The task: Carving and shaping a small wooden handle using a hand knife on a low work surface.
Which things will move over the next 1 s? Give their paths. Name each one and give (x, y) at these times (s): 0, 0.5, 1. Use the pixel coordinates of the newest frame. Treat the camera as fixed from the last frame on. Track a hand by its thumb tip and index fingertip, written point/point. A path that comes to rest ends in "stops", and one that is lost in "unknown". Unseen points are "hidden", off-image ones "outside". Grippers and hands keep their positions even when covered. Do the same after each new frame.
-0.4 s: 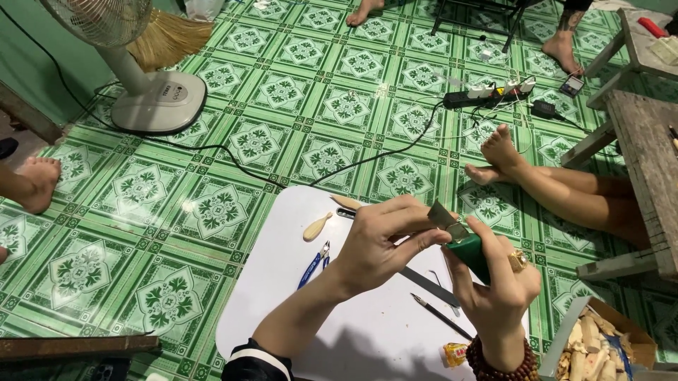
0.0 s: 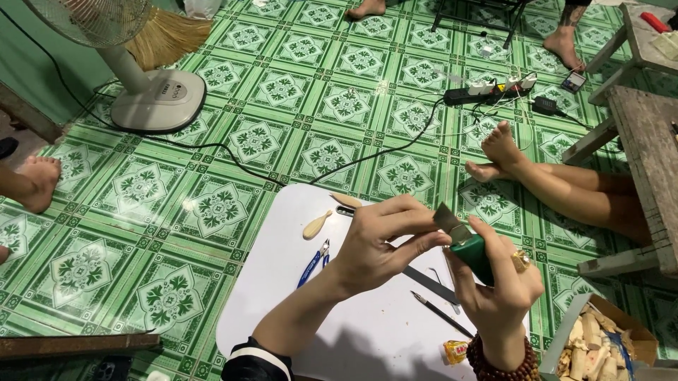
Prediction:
green-handled knife with a wide blade: (465, 244) (462, 244) (450, 241)
left hand: (443, 242)/(448, 229) (441, 241)/(458, 213) (437, 237)/(447, 220)

